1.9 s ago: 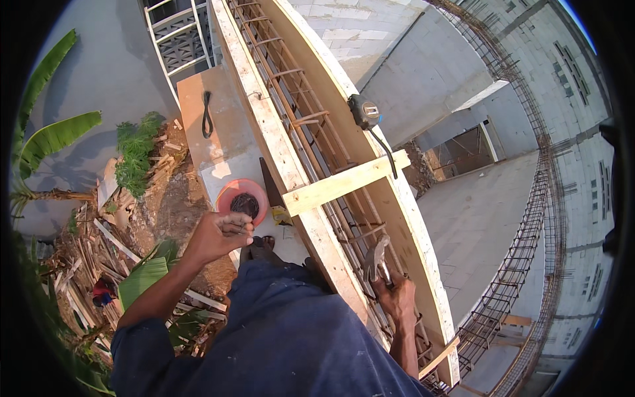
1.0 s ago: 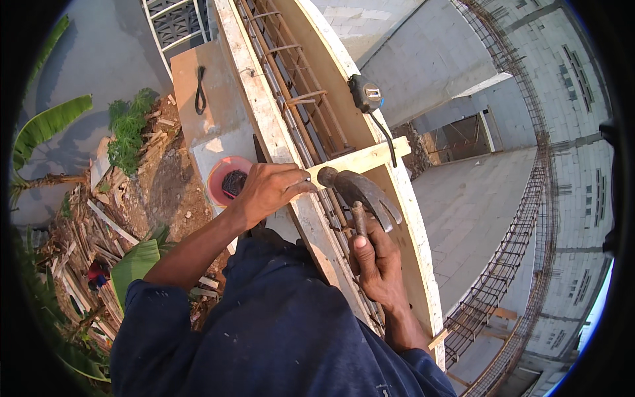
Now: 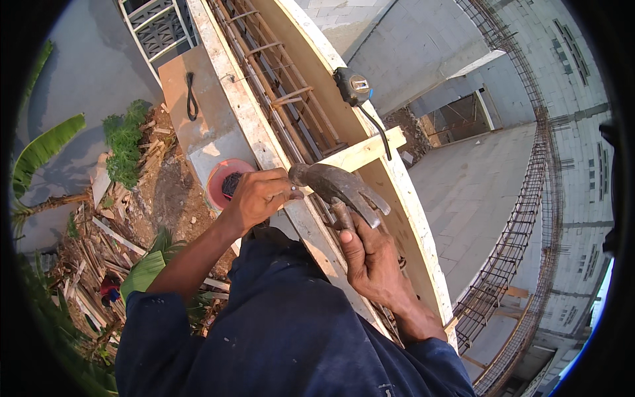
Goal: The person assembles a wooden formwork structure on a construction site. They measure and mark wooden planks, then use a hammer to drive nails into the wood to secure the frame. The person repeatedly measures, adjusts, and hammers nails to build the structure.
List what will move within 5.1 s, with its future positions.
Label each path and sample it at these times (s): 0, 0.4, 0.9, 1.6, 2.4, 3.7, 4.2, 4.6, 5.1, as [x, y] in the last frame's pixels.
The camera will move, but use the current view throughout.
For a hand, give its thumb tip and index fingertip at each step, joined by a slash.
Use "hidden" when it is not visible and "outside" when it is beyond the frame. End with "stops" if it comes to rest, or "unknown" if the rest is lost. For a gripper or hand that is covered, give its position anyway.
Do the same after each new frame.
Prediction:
claw hammer: [339, 201] [419, 188] [429, 192] [416, 186] [401, 187] [388, 186] [381, 161] [402, 149] [431, 192]
blue and black tape measure: [352, 86] [352, 86] [352, 86] [352, 86] [352, 86] [342, 243] [232, 236] [192, 222] [217, 224]
left hand: [293, 196]/[292, 190] [275, 186]/[272, 183] [280, 184]/[271, 202] [269, 190]/[261, 209] [261, 184]/[246, 191] [378, 224]/[364, 155] [258, 215]/[252, 212] [219, 198]/[210, 205] [241, 197]/[232, 205]
right hand: [336, 228]/[341, 220] [400, 200]/[398, 208] [422, 177]/[417, 182] [405, 164]/[395, 170] [384, 175]/[376, 173] [367, 201]/[352, 190] [361, 167]/[356, 178] [390, 131]/[382, 140] [424, 180]/[419, 198]

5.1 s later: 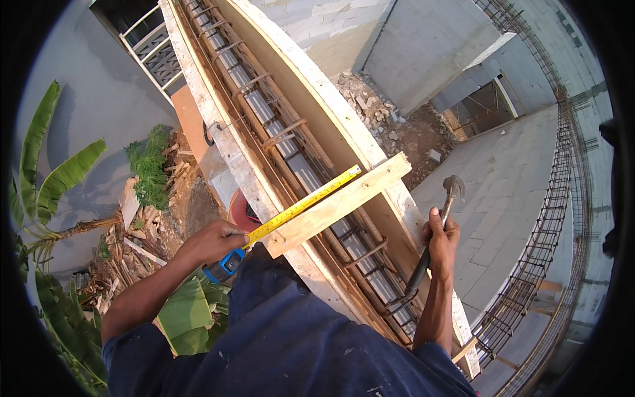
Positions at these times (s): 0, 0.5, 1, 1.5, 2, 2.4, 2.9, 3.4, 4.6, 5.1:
claw hammer: [443, 218] [443, 228] [442, 227] [443, 229] [441, 248] [325, 265] [315, 262] [319, 260] [307, 259] [306, 258]
blue and black tape measure: [226, 265] [235, 262] [238, 261] [238, 260] [244, 259] [247, 259] stops
left hand: [245, 241]/[240, 246] [253, 238]/[247, 242] [254, 239]/[248, 243] [251, 239]/[245, 245] [260, 235]/[259, 242] [262, 233]/[260, 240] [264, 232]/[260, 241] [264, 231]/[257, 243] [267, 230]/[264, 238] [258, 228]/[261, 234]
right hand: [434, 207]/[431, 225] [434, 220]/[431, 219] [432, 220]/[428, 220] [433, 220]/[429, 218] [417, 257]/[413, 261] [332, 282]/[331, 277] [322, 280]/[325, 271] [325, 279]/[328, 268] [314, 277]/[324, 272] [312, 279]/[323, 274]

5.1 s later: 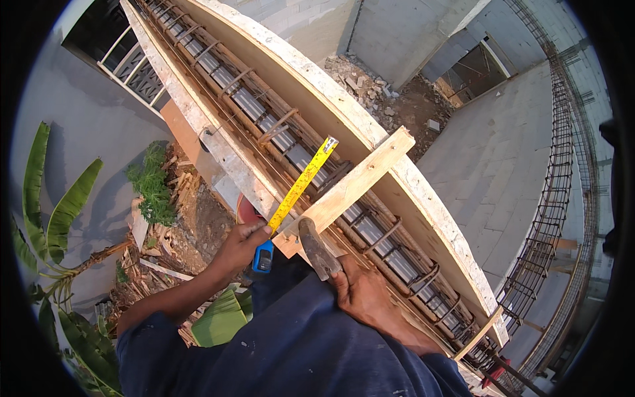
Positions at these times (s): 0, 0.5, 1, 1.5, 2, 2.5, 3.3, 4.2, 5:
claw hammer: [320, 252] [324, 253] [324, 251] [331, 247] [319, 255] [328, 250] [341, 259] [334, 254] [343, 241]
blue and black tape measure: [263, 258] [265, 272] [271, 278] [276, 271] [268, 280] [280, 276] [287, 272] stops
left hand: [266, 228]/[270, 233] [261, 246]/[268, 250] [278, 247]/[283, 249] [296, 244]/[296, 240] [292, 249]/[291, 243] [298, 247]/[297, 244] [300, 242]/[303, 239] stops
right hand: [330, 273]/[341, 265] [334, 274]/[342, 266] [333, 274]/[342, 266] [338, 270]/[345, 265] [330, 276]/[339, 269] [335, 273]/[341, 264] [351, 292]/[354, 272] [350, 284]/[363, 273] [358, 280]/[373, 270]

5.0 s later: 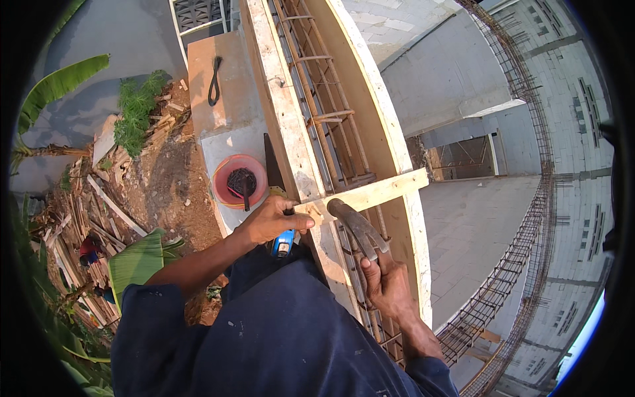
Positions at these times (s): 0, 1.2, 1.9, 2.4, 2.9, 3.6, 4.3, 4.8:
claw hammer: [361, 232] [394, 234] [420, 204] [414, 207] [399, 159] [400, 158] [404, 304] [369, 288]
blue and black tape measure: [284, 242] [281, 243] [274, 242] [275, 245] [254, 245] [240, 250] [242, 170] [245, 220]
left hand: [313, 223]/[309, 224] [314, 227]/[308, 223] [305, 223]/[298, 225] [306, 221]/[301, 221] [260, 209]/[266, 225] [235, 220]/[240, 231] [244, 140]/[250, 149] [245, 199]/[252, 205]
right hand: [367, 269]/[374, 267] [384, 273]/[384, 261] [409, 228]/[408, 231] [423, 221]/[404, 230] [401, 182]/[409, 172] [401, 183]/[410, 175] [393, 302]/[385, 312] [345, 299]/[354, 302]

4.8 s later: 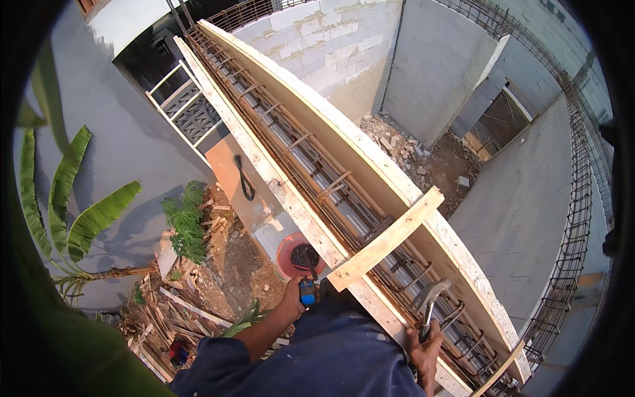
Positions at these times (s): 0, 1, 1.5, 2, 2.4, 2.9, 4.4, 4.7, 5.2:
claw hammer: [429, 313] [394, 307] outside [364, 376] [365, 342] [368, 325] outside [520, 332] [409, 198]
blue and black tape measure: [308, 292] [370, 294] [421, 292] [459, 333] hidden hidden [456, 380] [398, 353] [323, 270]
bundle of short wooden strips: hidden hidden [375, 342] [375, 342] [375, 342] [372, 334] outside [517, 313] [393, 164]
left hand: [302, 275]/[310, 277] [302, 302]/[304, 299] [425, 297]/[424, 284] [466, 335]/[469, 322] [449, 326]/[454, 316] [445, 318]/[450, 311] [461, 382]/[464, 372] [403, 355]/[408, 336] [330, 275]/[330, 243]
right hand: [408, 330]/[419, 330] [386, 334]/[400, 327] [392, 395]/outside [356, 375]/[351, 377] [364, 339]/[360, 342] [366, 329]/[365, 329] outside [507, 348]/[511, 339] [427, 196]/[419, 188]

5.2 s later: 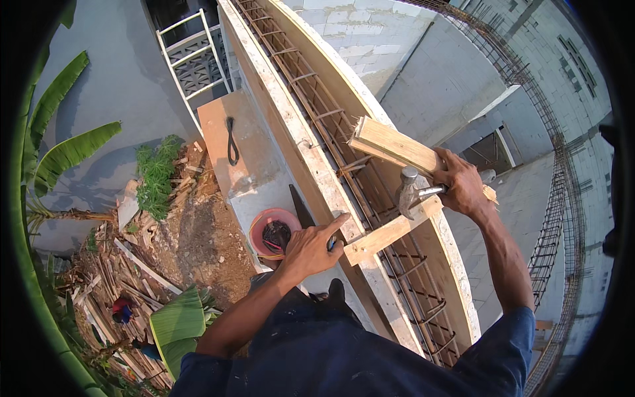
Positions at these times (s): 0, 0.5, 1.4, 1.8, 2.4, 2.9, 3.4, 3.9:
claw hammer: [427, 192] [349, 144] [377, 166] [378, 191] [369, 200] [374, 207] [375, 149] [313, 63]
blue and black tape measure: [332, 243] [327, 228] [292, 204] [250, 81] [285, 55] [283, 60] [261, 68] [245, 71]
bundle of short wooden strips: [419, 159] [357, 136] [390, 192] [394, 204] [387, 210] [386, 222] [387, 181] [384, 183]
short flat wooden strip: hidden hidden hidden hidden hidden hidden [387, 142] [305, 71]
left hand: [339, 249]/[345, 218] [332, 226]/[349, 204] [297, 203]/[310, 175] [265, 72]/[266, 73] [304, 43]/[299, 53] [308, 53]/[301, 63] [283, 66]/[281, 73] [266, 68]/[267, 77]
right hand: [442, 194]/[438, 185] [361, 160]/[359, 151] [379, 187]/[386, 181] [380, 206]/[386, 199] [368, 209]/[377, 204] [362, 209]/[370, 219] [355, 145]/[358, 158] [303, 54]/[307, 71]

